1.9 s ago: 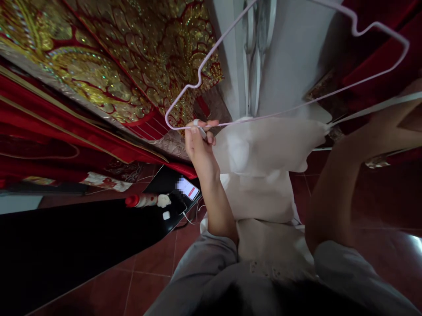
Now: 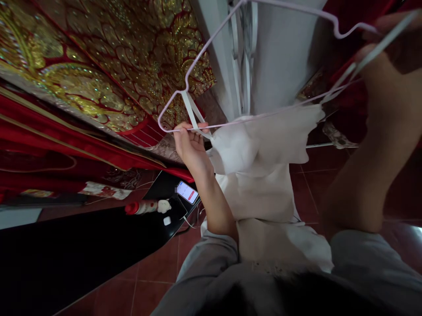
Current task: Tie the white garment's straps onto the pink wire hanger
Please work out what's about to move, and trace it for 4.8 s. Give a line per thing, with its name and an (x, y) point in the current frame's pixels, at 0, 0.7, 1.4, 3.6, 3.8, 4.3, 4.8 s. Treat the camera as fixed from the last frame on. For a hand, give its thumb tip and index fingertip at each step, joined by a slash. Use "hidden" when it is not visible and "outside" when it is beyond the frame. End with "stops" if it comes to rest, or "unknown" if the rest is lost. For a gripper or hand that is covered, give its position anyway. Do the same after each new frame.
pink wire hanger: (267, 61) (271, 59) (252, 65) (261, 63) (256, 65) stops
white garment with straps: (260, 174) (258, 176) (251, 180) (257, 182) (255, 180) (251, 177) (251, 178)
left hand: (181, 124)/(188, 131) (187, 125)/(195, 132) (160, 125)/(190, 114) (189, 126)/(199, 130) (190, 127)/(197, 128) (164, 119)/(154, 111) (186, 107)/(169, 95)
right hand: (365, 52)/(382, 19) (332, 62)/(327, 53) (254, 134)/(250, 135) unknown

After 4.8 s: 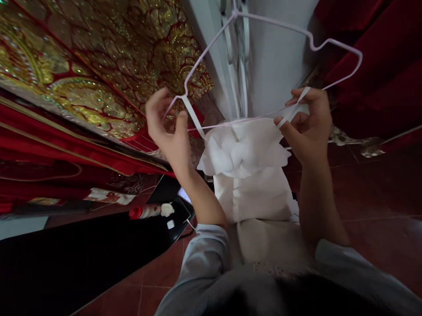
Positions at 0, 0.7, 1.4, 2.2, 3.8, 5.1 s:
pink wire hanger: (252, 68) (254, 67) (256, 66) (252, 69) (252, 69) (266, 61)
left hand: (185, 112)/(169, 101) (181, 121)/(188, 125) (197, 125)/(199, 128) (164, 127)/(154, 117) (203, 123)/(215, 131) (210, 113)/(203, 118)
right hand: (273, 123)/(290, 96) (335, 70)/(359, 40) (263, 132)/(264, 110) (252, 138)/(250, 121) (267, 111)/(268, 74) (255, 138)/(260, 117)

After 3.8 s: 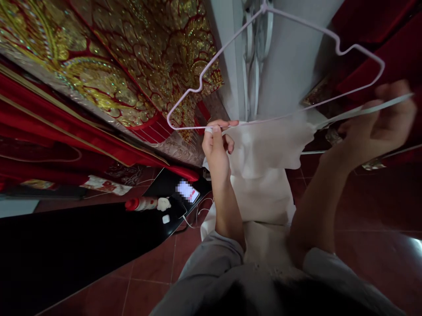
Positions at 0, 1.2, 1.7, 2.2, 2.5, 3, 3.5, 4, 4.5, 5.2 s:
pink wire hanger: (272, 68) (286, 62) (289, 66) (290, 64) (297, 59) (273, 65) (271, 66) (273, 68) (266, 69) (261, 68)
white garment with straps: (262, 177) (257, 179) (256, 180) (256, 180) (258, 180) (259, 173) (259, 176) (255, 179) (252, 180) (256, 179)
left hand: (216, 118)/(225, 128) (223, 109)/(215, 114) (226, 115)/(211, 121) (206, 108)/(201, 103) (199, 124)/(199, 128) (182, 110)/(177, 118) (183, 108)/(179, 117) (192, 112)/(188, 118) (206, 123)/(217, 122) (207, 119)/(214, 113)
right hand: (281, 112)/(287, 75) (265, 139)/(271, 118) (264, 140)/(270, 118) (260, 140)/(265, 119) (271, 133)/(280, 115) (350, 64)/(364, 59) (311, 79)/(331, 43) (270, 135)/(274, 113) (268, 135)/(269, 119) (269, 130)/(267, 120)

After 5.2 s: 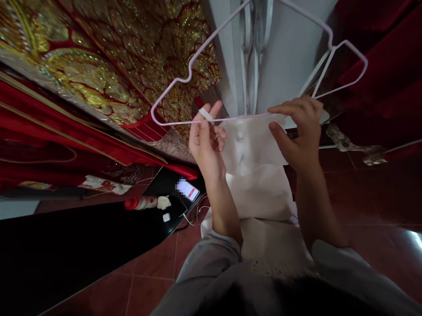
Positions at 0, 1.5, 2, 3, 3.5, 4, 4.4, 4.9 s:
pink wire hanger: (260, 60) (269, 58) (269, 60) (257, 60) (270, 59) (273, 58) (269, 60) (269, 59)
white garment with straps: (256, 177) (264, 176) (260, 175) (255, 176) (263, 171) (265, 175) (260, 181) (257, 175)
left hand: (204, 116)/(212, 110) (208, 112)/(216, 117) (168, 136)/(163, 127) (189, 108)/(192, 107) (197, 114)/(202, 116) (203, 114)/(205, 118) (207, 124)/(211, 122) (164, 105)/(183, 98)

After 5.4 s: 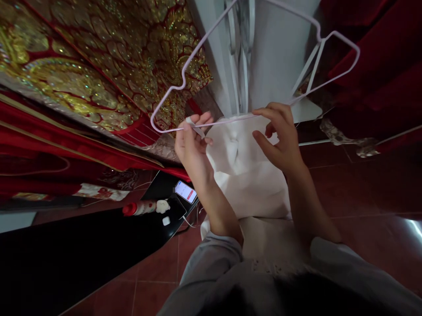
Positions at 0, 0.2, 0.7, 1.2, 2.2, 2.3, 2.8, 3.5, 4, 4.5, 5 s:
pink wire hanger: (252, 60) (256, 58) (258, 57) (253, 56) (260, 57) (260, 59) (262, 56) (263, 55) (260, 57) (255, 61) (253, 60)
white garment with straps: (251, 177) (251, 174) (252, 175) (254, 173) (252, 174) (252, 174) (252, 174) (256, 168) (257, 173) (251, 179) (248, 175)
left hand: (186, 121)/(199, 121) (187, 118)/(202, 124) (192, 119)/(201, 125) (189, 121)/(197, 125) (174, 124)/(163, 114) (188, 111)/(177, 101) (181, 106)/(180, 115) (186, 121)/(196, 129) (187, 121)/(196, 130) (188, 127)/(203, 129) (115, 115)/(141, 95)
right hand: (255, 135)/(252, 114) (301, 107)/(313, 94) (286, 107)/(289, 107) (329, 39)/outside (265, 130)/(268, 111) (264, 130)/(267, 111) (260, 132)/(266, 112) (340, 55)/(363, 34) (296, 72)/(316, 19) (255, 134)/(254, 114) (253, 133)/(252, 113)

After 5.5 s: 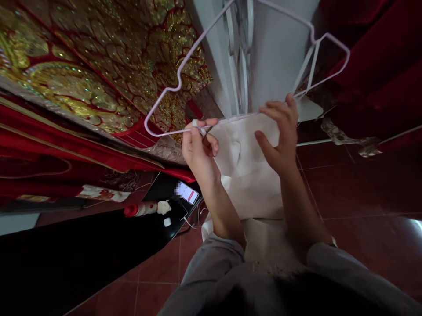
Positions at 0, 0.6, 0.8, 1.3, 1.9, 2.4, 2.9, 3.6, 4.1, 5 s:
pink wire hanger: (249, 60) (254, 58) (257, 52) (252, 57) (260, 57) (273, 54) (280, 52) (266, 56) (259, 59) (252, 59)
white garment with straps: (252, 177) (255, 175) (256, 170) (257, 169) (255, 172) (253, 175) (253, 175) (254, 173) (254, 175) (250, 177)
left hand: (192, 121)/(206, 127) (196, 123)/(206, 133) (200, 124)/(209, 133) (199, 125)/(211, 131) (202, 126)/(213, 128) (165, 149)/(162, 138) (199, 94)/(193, 105) (170, 121)/(176, 126) (172, 120)/(179, 127) (157, 122)/(148, 106)
right hand: (260, 133)/(267, 110) (294, 86)/(289, 68) (331, 46)/outside (317, 63)/(353, 5) (269, 97)/(269, 73) (270, 122)/(272, 103) (269, 126)/(269, 106) (368, 70)/(373, 59) (296, 85)/(314, 17) (252, 137)/(248, 118)

